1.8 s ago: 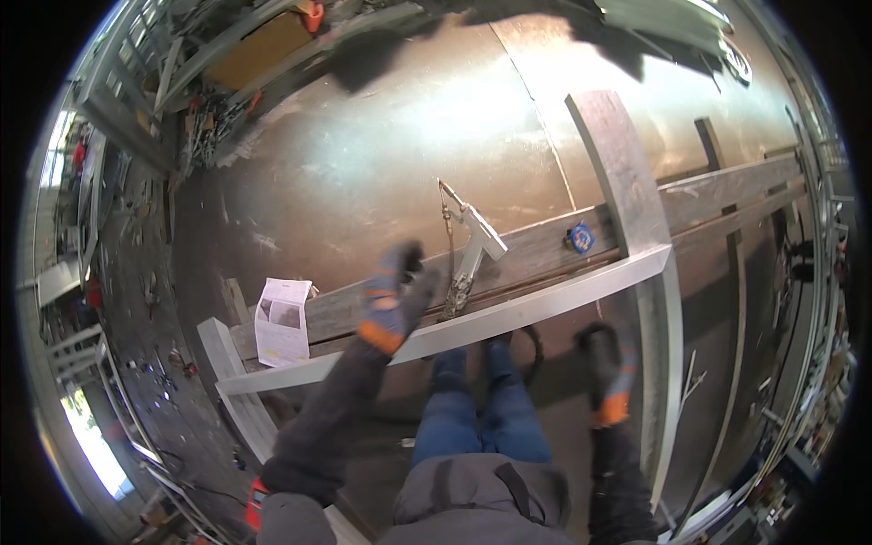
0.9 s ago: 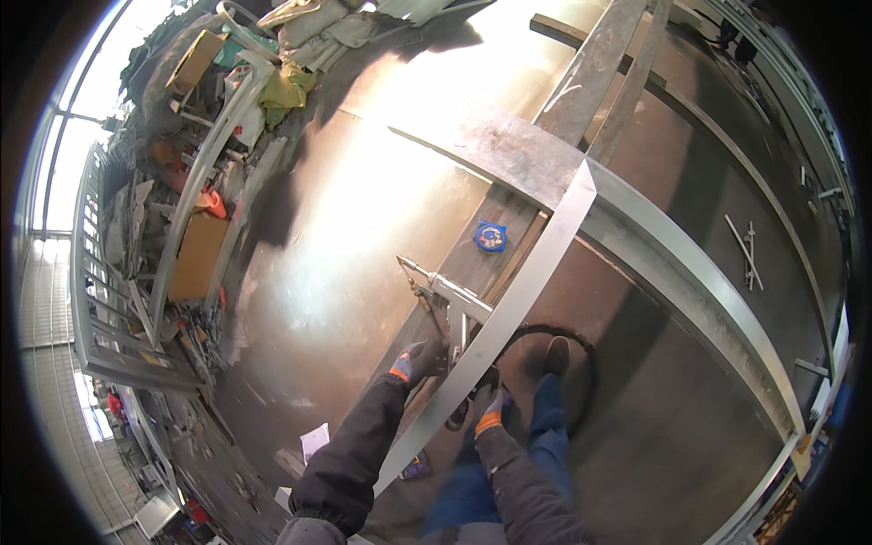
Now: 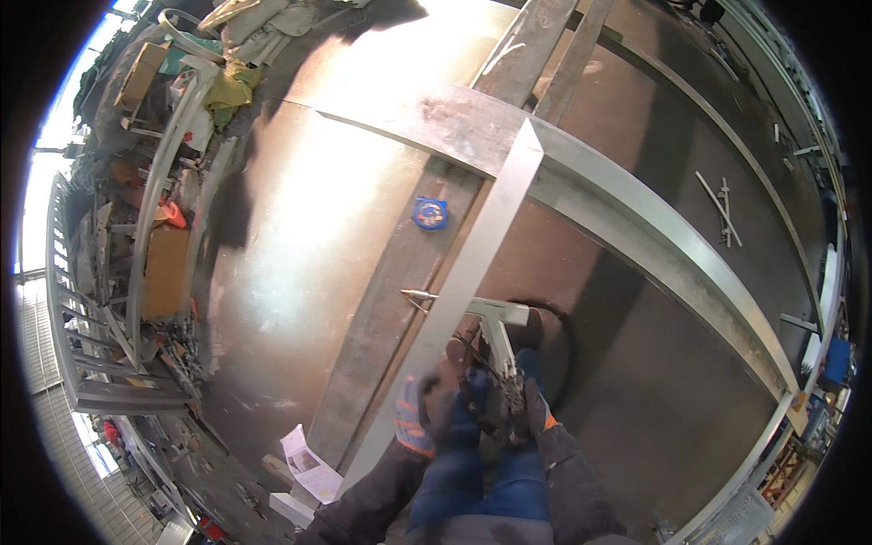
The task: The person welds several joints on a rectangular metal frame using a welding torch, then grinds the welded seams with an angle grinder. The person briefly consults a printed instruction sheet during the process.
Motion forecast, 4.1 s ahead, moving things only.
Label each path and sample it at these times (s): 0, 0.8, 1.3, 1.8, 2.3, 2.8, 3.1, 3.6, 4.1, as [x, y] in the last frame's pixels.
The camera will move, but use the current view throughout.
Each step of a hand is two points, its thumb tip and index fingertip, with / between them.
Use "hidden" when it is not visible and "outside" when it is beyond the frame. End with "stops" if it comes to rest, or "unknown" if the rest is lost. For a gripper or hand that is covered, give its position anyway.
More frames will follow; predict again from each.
silver handheld welding torch with black hose: [493, 319] [750, 230] [627, 106] [566, 97] [560, 93] [561, 96] [561, 94] [571, 106] [578, 116]
left hand: [447, 395]/[434, 375] [560, 387]/[557, 369] [402, 99]/[371, 93] unknown
right hand: [523, 384]/[504, 394] [716, 356]/[644, 370] [673, 240]/[622, 255] [628, 204]/[596, 250] [627, 199]/[591, 251] [623, 204]/[594, 247] [623, 207]/[604, 235] [628, 217]/[609, 236] [628, 228]/[616, 241]

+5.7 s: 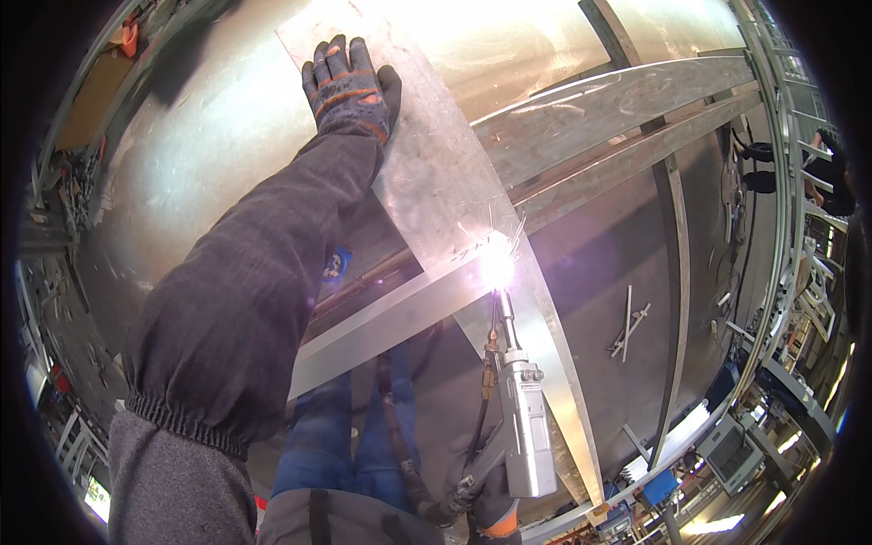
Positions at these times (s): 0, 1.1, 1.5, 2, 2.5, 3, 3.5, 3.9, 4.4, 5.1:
silver handheld welding torch with black hose: [523, 424] [532, 443] [554, 398] [553, 393] [550, 393] [548, 393] [544, 400] [538, 408] [531, 416] [521, 427]
right hand: [496, 455]/[483, 436] [502, 464]/[481, 444] [528, 437]/[487, 420] [530, 432]/[483, 415] [526, 436]/[471, 426] [528, 427]/[471, 427] [512, 437]/[491, 421] [508, 445]/[493, 426] [503, 451]/[482, 436] [486, 469]/[481, 449]

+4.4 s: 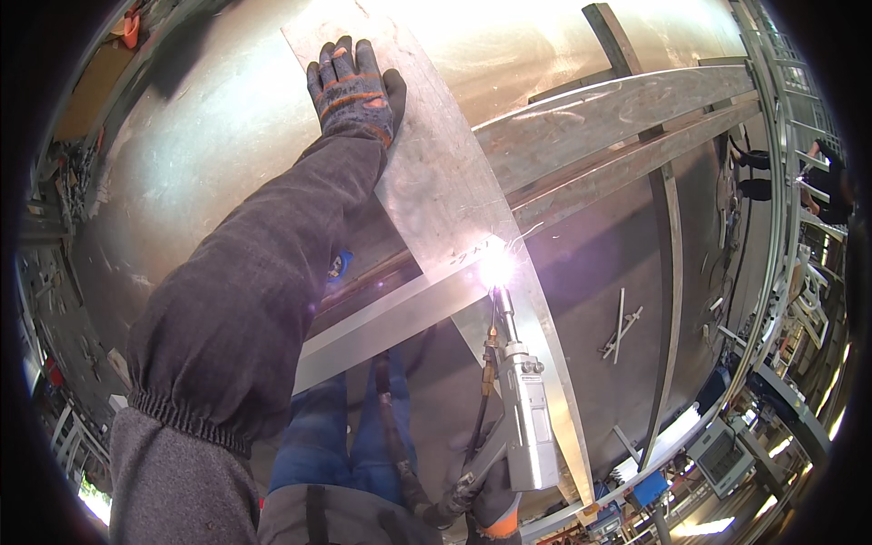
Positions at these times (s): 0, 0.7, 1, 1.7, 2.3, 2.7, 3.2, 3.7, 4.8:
silver handheld welding torch with black hose: [525, 416] [515, 426] [510, 432] [479, 480] [229, 526] [174, 524] [156, 512] [150, 472] [161, 455]
right hand: [498, 449]/[477, 434] [480, 466]/[475, 447] [474, 469]/[468, 454] [433, 488]/[421, 462] outside/[256, 522] outside/[205, 527] [177, 535]/[182, 514] [164, 495]/[170, 483] [170, 477]/[182, 463]

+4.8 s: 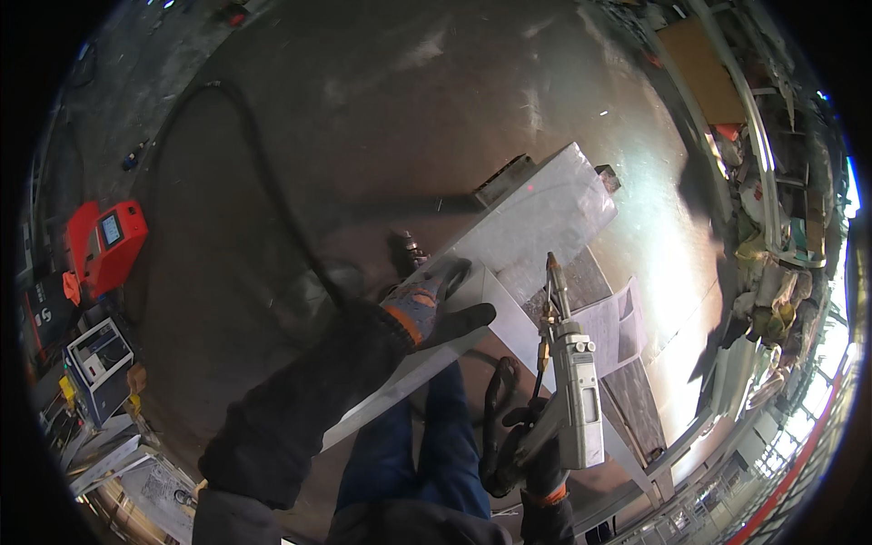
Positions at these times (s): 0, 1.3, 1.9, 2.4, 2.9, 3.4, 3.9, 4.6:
silver handheld welding torch with black hose: [575, 394] [539, 419] [528, 421] [567, 423] [560, 409] [564, 403] [561, 404] [555, 416]
left hand: [459, 308]/[452, 268] [436, 318]/[434, 269] [438, 315]/[436, 266] [456, 306]/[445, 282] [375, 352]/[365, 313] [375, 349]/[369, 310] [380, 342]/[372, 310] [369, 338]/[372, 307]
right hand: [555, 431]/[533, 409] [525, 456]/[509, 441] [531, 463]/[513, 449] [543, 464]/[520, 447] [541, 462]/[528, 439] [538, 458]/[521, 441] [537, 456]/[525, 434] [534, 465]/[518, 444]

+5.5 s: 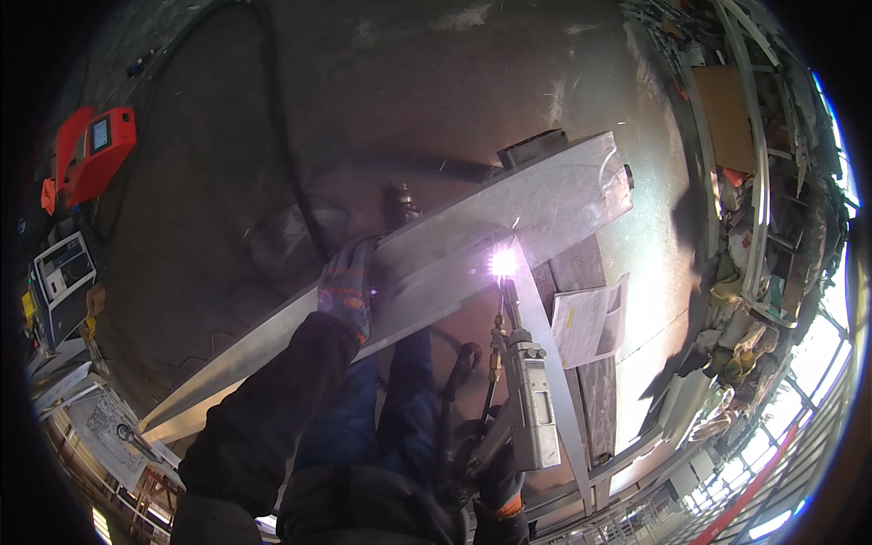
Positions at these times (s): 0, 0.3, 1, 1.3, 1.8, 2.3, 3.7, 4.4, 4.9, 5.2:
silver handheld welding torch with black hose: [529, 401] [526, 403] [521, 412] [552, 389] [552, 372] [548, 373] [532, 396] [524, 408] [547, 396] [553, 374]
left hand: [369, 286]/[362, 243] [368, 285]/[363, 247] [360, 288]/[359, 243] [359, 288]/[358, 244] [353, 278]/[361, 245] [358, 282]/[363, 244] [360, 283]/[362, 242] [363, 292]/[361, 243] [361, 292]/[358, 244] [357, 275]/[363, 245]
right hand: [518, 451]/[478, 432] [494, 448]/[478, 435] [500, 458]/[479, 441] [527, 441]/[509, 416] [523, 427]/[503, 405] [520, 426]/[502, 402] [498, 442]/[488, 434] [501, 456]/[484, 443] [516, 448]/[495, 433] [510, 429]/[509, 399]

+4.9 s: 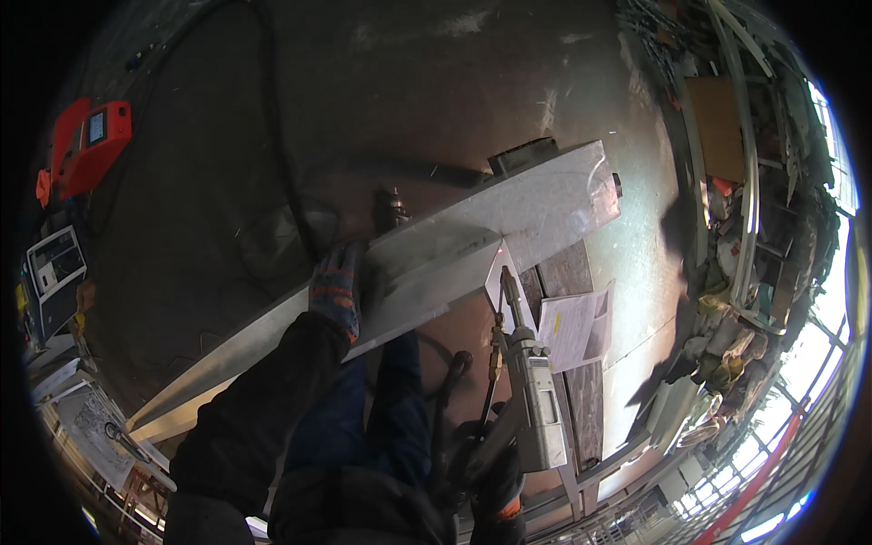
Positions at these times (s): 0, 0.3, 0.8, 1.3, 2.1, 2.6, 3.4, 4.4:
silver handheld welding torch with black hose: [534, 399] [540, 377] [536, 376] [535, 375] [543, 390] [537, 375] [533, 381] [510, 495]
left hand: [350, 294]/[349, 246] [347, 276]/[354, 247] [344, 287]/[351, 249] [346, 279]/[354, 247] [344, 277]/[355, 247] [356, 296]/[352, 246] [361, 293]/[358, 246] [409, 278]/[426, 242]
right hand: [504, 450]/[483, 435] [498, 431]/[496, 401] [509, 427]/[500, 400] [499, 431]/[481, 414] [498, 440]/[487, 419] [498, 432]/[499, 404] [504, 433]/[481, 416] [480, 525]/[486, 503]

